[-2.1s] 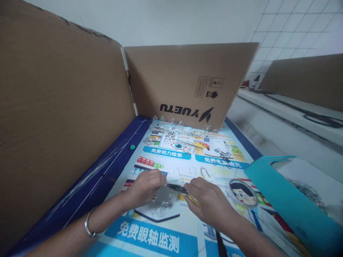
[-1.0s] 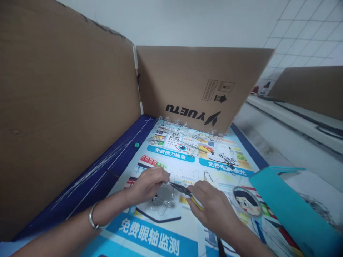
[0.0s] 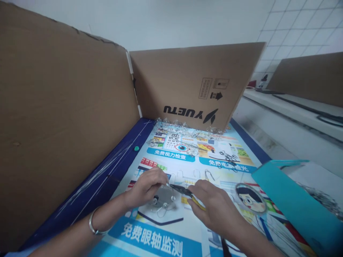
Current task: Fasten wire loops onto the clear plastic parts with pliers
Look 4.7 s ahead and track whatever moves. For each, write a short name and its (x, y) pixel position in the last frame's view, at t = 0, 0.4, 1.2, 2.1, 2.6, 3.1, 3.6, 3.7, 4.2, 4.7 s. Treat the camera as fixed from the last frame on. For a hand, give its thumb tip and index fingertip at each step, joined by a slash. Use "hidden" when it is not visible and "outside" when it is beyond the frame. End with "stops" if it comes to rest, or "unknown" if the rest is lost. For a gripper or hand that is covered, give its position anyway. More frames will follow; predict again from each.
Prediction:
yellow-handled pliers: (188, 193) (187, 195) (186, 208) (190, 191) (190, 204) (189, 216) (187, 219) stops
cluster of clear plastic parts with wire links: (163, 200) (161, 200) (152, 215) (159, 194) (158, 197) (163, 198) (163, 198) (163, 197) stops
left hand: (162, 181)/(167, 188) (163, 180)/(163, 185) (163, 192)/(161, 196) (160, 174)/(160, 174) (158, 177)/(160, 179) (158, 179)/(160, 182) (159, 183)/(160, 185) (159, 184)/(160, 184) (155, 188)/(158, 184) (158, 183)/(156, 181)
right hand: (193, 200)/(188, 192) (192, 202)/(186, 196) (189, 217)/(180, 210) (187, 197)/(184, 189) unknown

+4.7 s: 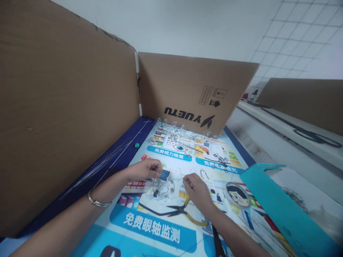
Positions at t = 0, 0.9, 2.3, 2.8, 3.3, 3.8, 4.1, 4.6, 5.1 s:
cluster of clear plastic parts with wire links: (162, 189) (167, 191) (174, 192) (176, 199) (176, 200) (175, 192) stops
left hand: (161, 177)/(159, 175) (166, 178)/(162, 177) (173, 180)/(170, 180) (174, 188)/(173, 186) (175, 191)/(174, 191) (173, 181)/(170, 180) (173, 178)/(169, 177) (175, 181)/(171, 180) (176, 180)/(174, 179)
right hand: (186, 181)/(184, 182) (184, 185)/(182, 179) (187, 181)/(183, 181) (182, 190)/(181, 193) (180, 190)/(180, 190) (189, 178)/(185, 177) (188, 180)/(184, 180) (187, 180)/(183, 182) (189, 179)/(184, 179)

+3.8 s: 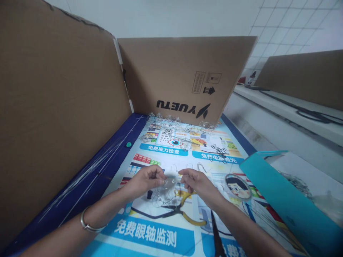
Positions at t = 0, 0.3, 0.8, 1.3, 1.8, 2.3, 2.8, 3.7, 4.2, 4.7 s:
cluster of clear plastic parts with wire links: (168, 193) (168, 191) (172, 194) (168, 194) (169, 194) (168, 193) (168, 194) (158, 188) stops
left hand: (165, 182)/(163, 180) (165, 178)/(161, 177) (167, 182)/(163, 181) (168, 181)/(166, 180) (167, 180)/(165, 180) (166, 180)/(163, 180) (164, 179)/(162, 184) (154, 169)/(154, 174) stops
right hand: (183, 176)/(180, 175) (183, 178)/(179, 178) (181, 179)/(177, 181) (183, 177)/(178, 177) (183, 177)/(177, 176) (180, 181)/(175, 177) (182, 178)/(179, 175) (185, 178)/(180, 175) (182, 188)/(181, 188) (183, 185)/(182, 190)

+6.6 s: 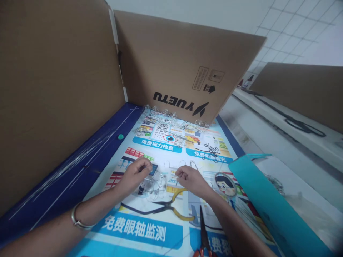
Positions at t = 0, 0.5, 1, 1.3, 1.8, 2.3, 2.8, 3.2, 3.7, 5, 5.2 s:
small wire loop: hidden hidden (174, 180) (172, 180) (170, 174) (163, 172) (155, 170) (153, 170) (155, 171) stops
right hand: (179, 179)/(177, 177) (176, 184)/(176, 178) (175, 183)/(177, 183) (176, 182)/(176, 185) (174, 174)/(172, 177) (166, 171)/(164, 174) (160, 172)/(155, 170) (161, 172)/(156, 172) (163, 173)/(158, 173) (161, 171)/(158, 174) (160, 171)/(158, 174)

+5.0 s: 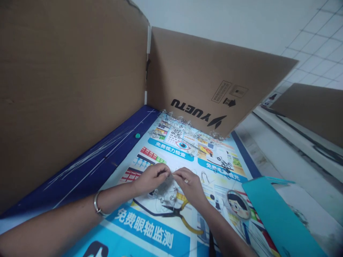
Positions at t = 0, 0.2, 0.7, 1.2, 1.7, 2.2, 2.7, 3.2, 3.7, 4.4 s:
yellow-handled pliers: (178, 213) (178, 213) (178, 213) (178, 213) (180, 214) (194, 209) (182, 186) stops
right hand: (175, 175)/(172, 178) (174, 175)/(172, 178) (173, 176)/(170, 178) (180, 180)/(178, 175) (188, 226)/(181, 207) (199, 216)/(195, 212) (184, 189)/(184, 188) (186, 189)/(186, 186) (187, 189)/(184, 184) (183, 189)/(183, 187)

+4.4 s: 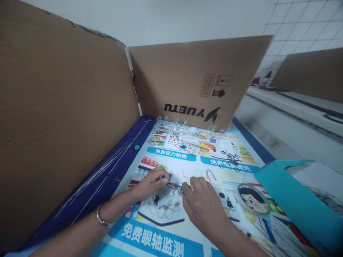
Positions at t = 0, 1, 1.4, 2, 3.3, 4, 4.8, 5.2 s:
yellow-handled pliers: (183, 188) (183, 190) (186, 190) (186, 191) (186, 189) (186, 190) (185, 199) (184, 193)
left hand: (169, 178)/(166, 184) (167, 182)/(167, 185) (167, 185)/(168, 188) (166, 185)/(169, 187) (165, 189)/(170, 191) (167, 189)/(168, 191) (164, 184)/(162, 185) (165, 183)/(165, 184)
right hand: (186, 192)/(185, 190) (186, 194)/(186, 190) (187, 193)/(187, 191) (188, 194)/(188, 191) (186, 191)/(186, 191) (188, 192)/(188, 191) (189, 201)/(188, 201) (187, 195)/(184, 189)

